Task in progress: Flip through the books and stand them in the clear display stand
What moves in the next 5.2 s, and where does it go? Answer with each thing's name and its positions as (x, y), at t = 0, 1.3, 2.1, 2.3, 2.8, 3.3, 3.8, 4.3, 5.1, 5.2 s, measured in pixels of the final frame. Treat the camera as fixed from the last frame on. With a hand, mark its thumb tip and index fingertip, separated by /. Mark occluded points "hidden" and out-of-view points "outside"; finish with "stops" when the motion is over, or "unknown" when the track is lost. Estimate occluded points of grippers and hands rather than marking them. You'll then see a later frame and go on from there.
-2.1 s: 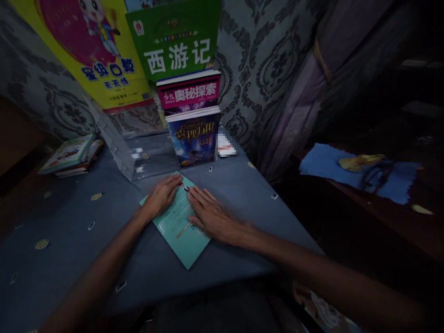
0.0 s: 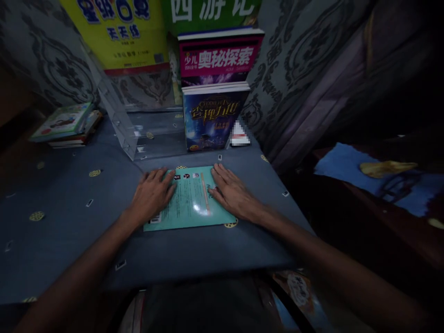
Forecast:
teal and white Journey to the West book: (189, 196) (188, 197) (184, 194) (186, 196) (187, 196) (187, 197) (182, 199) (181, 206) (188, 191) (214, 180)
left hand: (173, 184)/(175, 172) (157, 174)/(164, 168) (225, 210)/(232, 196) (217, 210)/(226, 197) (164, 173)/(171, 166) (162, 172)/(166, 170) (172, 174)/(166, 176) (177, 185)/(171, 185) (176, 193)/(174, 189) (194, 226)/(199, 204)
right hand: (207, 189)/(208, 170) (208, 188)/(210, 172) (213, 165)/(206, 155) (213, 167)/(205, 156) (154, 211)/(149, 203) (169, 245)/(156, 237) (216, 210)/(207, 194) (218, 211)/(207, 194) (205, 216)/(198, 175) (225, 217)/(200, 178)

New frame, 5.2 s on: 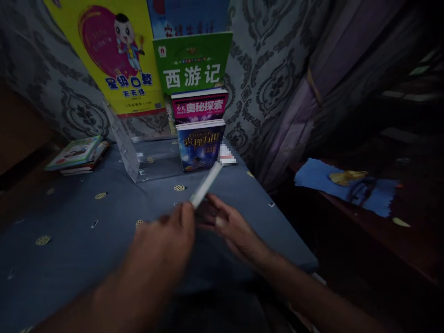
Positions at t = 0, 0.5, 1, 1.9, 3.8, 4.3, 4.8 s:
teal and white Journey to the West book: (204, 192) (193, 235) (184, 211) (165, 206) (124, 73) (136, 96) (133, 99)
left hand: (190, 231)/(194, 214) (178, 198)/(177, 195) (153, 178)/(167, 182) (127, 193)/(140, 194) (88, 86)/(84, 74) (106, 108)/(103, 98) unknown
right hand: (210, 217)/(194, 192) (218, 214)/(212, 206) (201, 175)/(194, 176) (178, 191)/(169, 179) (132, 64)/(129, 42) (140, 85)/(141, 71) (147, 88)/(143, 78)

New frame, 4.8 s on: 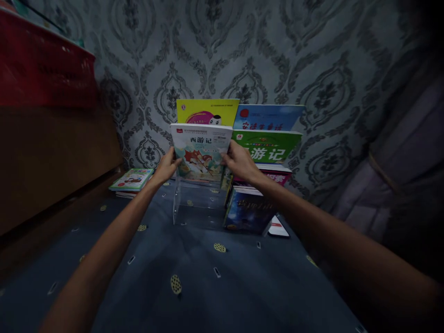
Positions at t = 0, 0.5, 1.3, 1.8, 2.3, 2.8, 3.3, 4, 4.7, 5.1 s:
teal and white Journey to the West book: (200, 155) (201, 159) (201, 164) stops
green-bordered picture puzzle book: (132, 179) (132, 179) (132, 179) (132, 179) (132, 178) (131, 180) (130, 184) (147, 236) (175, 277) (192, 292)
right hand: (218, 154)/(217, 147) (222, 153)/(220, 142) (229, 149)/(221, 141) (231, 156)/(221, 141) (217, 243)/(202, 244) (211, 271)/(199, 271) (212, 270)/(200, 272) (210, 270)/(198, 272) (211, 270)/(201, 261) (219, 278)/(208, 267)

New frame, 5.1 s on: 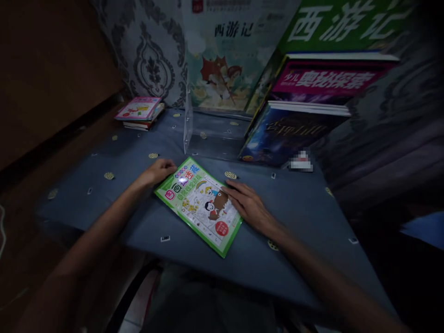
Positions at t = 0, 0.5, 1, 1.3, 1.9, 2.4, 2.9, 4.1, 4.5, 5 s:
green-bordered picture puzzle book: (203, 204) (217, 210) (238, 227) (243, 224) (243, 224) (247, 226) (254, 228) (255, 203) (254, 206) (250, 205)
left hand: (178, 169)/(175, 173) (197, 170)/(199, 162) (239, 180)/(246, 179) (213, 183)/(221, 176) (210, 188)/(217, 177) (223, 196)/(228, 186) (254, 265)/(271, 261) (243, 245)/(269, 250) (201, 232)/(226, 233) (196, 232)/(221, 232)
right hand: (229, 196)/(219, 188) (245, 204)/(234, 194) (266, 237)/(258, 235) (229, 213)/(220, 202) (240, 203)/(237, 187) (262, 196)/(250, 182) (255, 199)/(252, 181) (254, 199)/(248, 185) (253, 199)/(248, 186) (230, 263)/(224, 233)

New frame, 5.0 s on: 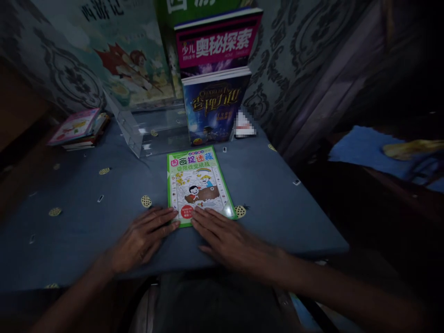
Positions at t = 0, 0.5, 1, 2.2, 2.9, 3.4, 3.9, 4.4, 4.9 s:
green-bordered picture puzzle book: (198, 186) (198, 187) (198, 189) (198, 186) (197, 184) (199, 187) (193, 197) stops
left hand: (160, 233)/(181, 223) (167, 221)/(184, 215) (178, 173)/(183, 166) (185, 167)/(188, 159) (221, 221)/(235, 213) (190, 171)/(192, 157) (171, 184)/(168, 177) (176, 197)/(178, 188) (176, 199)/(178, 186)
right hand: (197, 250)/(185, 223) (227, 207)/(214, 194) (210, 159)/(203, 152) (211, 157)/(202, 152) (211, 159)/(202, 152) (220, 187)/(211, 177) (238, 197)/(222, 189) (202, 254)/(184, 228) (205, 206)/(199, 177)

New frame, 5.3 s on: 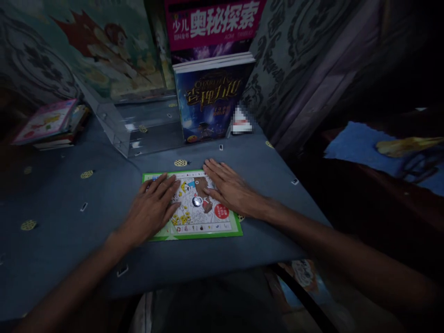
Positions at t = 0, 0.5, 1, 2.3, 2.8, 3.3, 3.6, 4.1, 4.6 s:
green-bordered picture puzzle book: (189, 203) (187, 204) (191, 205) (172, 214) (173, 215) (179, 209) (184, 197) (184, 197) (187, 200)
left hand: (179, 200)/(181, 183) (195, 241)/(205, 217) (161, 213)/(174, 203) (215, 193)/(201, 183) (205, 183)/(196, 192) (193, 190)/(193, 187) (201, 216)/(201, 198) (208, 243)/(209, 227) (208, 247)/(211, 228)
right hand: (203, 190)/(199, 168) (204, 189)/(198, 169) (225, 225)/(226, 213) (217, 154)/(206, 149) (217, 150)/(207, 150) (206, 165)/(197, 152) (197, 154)/(184, 149) (202, 179)/(194, 176) (213, 242)/(202, 202)

